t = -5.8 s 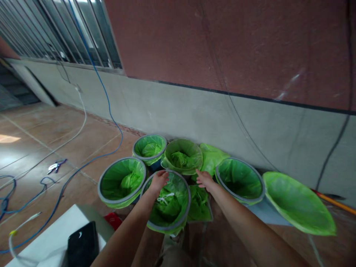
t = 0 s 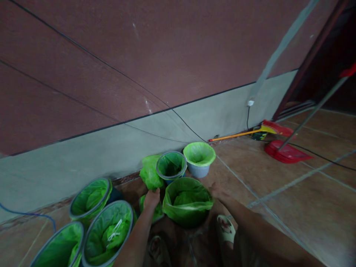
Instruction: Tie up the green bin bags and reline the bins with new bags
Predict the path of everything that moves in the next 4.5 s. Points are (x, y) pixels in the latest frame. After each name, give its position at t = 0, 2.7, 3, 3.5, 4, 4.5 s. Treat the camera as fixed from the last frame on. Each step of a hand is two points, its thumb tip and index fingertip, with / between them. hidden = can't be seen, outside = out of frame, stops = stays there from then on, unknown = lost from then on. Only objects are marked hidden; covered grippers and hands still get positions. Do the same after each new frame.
right hand: (206, 187)/(208, 190) (204, 185)/(204, 186) (196, 186)/(196, 188) (197, 193)/(202, 196) (216, 189)/(216, 191) (203, 193)/(198, 184)

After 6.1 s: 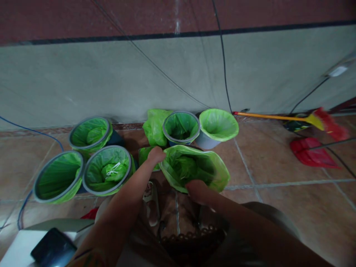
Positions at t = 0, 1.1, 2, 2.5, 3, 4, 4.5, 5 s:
left hand: (163, 155)/(162, 157) (162, 152)/(159, 151) (167, 162)/(168, 162) (169, 163)/(169, 164) (165, 157)/(165, 159) (161, 156)/(160, 158) (171, 156)/(162, 160) (163, 174)/(161, 176)

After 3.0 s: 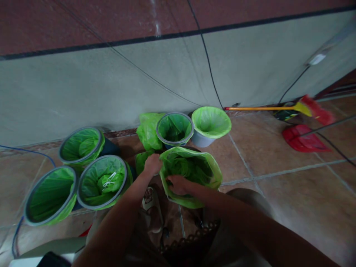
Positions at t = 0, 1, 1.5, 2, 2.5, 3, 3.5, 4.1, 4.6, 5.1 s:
green drawstring bin bag: (191, 175) (186, 175) (188, 173) (187, 173) (185, 170) (184, 174) (181, 179) (178, 176) stops
left hand: (161, 162)/(161, 163) (157, 162)/(156, 163) (167, 161)/(158, 166) (161, 180)/(159, 183) (163, 169)/(156, 173) (169, 143)/(173, 142) (191, 162)/(193, 164) (179, 147)/(181, 157) (181, 148)/(181, 158) (181, 159)/(184, 156)

